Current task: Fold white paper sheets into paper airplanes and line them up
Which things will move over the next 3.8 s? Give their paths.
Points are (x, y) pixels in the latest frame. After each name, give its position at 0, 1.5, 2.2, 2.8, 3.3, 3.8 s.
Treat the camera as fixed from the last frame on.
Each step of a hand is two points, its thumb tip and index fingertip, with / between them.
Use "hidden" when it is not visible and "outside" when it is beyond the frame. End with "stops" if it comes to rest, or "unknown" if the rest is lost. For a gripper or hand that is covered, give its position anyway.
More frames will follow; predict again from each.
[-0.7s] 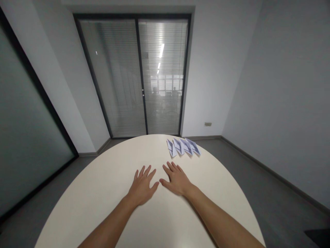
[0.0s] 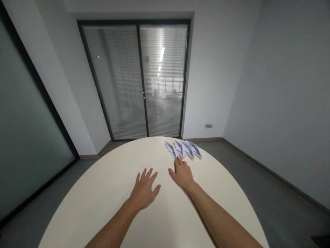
folded white paper: (171, 149) (160, 178) (159, 174) (165, 177) (160, 184) (164, 190)
right hand: (171, 169)/(175, 159) (172, 170)/(170, 170) (177, 165)/(177, 167) (174, 169)/(181, 170) (170, 172)/(170, 161) (173, 170)/(171, 170)

